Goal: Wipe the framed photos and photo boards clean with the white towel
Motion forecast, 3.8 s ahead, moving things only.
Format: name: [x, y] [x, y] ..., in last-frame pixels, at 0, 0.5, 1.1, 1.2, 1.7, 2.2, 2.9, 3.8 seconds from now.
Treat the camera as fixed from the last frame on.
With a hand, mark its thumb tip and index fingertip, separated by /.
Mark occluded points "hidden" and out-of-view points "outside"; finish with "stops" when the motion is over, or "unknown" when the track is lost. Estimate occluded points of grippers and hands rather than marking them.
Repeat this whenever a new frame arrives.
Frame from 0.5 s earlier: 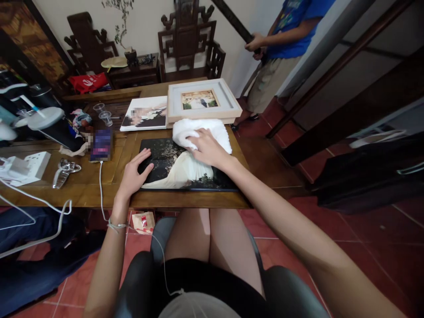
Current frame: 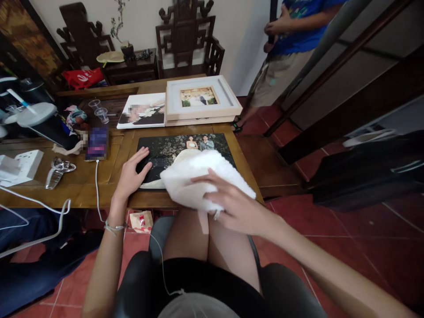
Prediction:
white towel: [205, 180] [187, 143] [217, 139] [202, 136] [204, 176] [170, 140] [229, 178] [229, 181]
right hand: [214, 208]/[200, 209] [177, 161]/[168, 155] [201, 150]/[196, 149] [187, 148]/[182, 144] [210, 201]/[196, 202] [152, 143]/[149, 142] [233, 206]/[223, 209] [235, 211]/[227, 217]

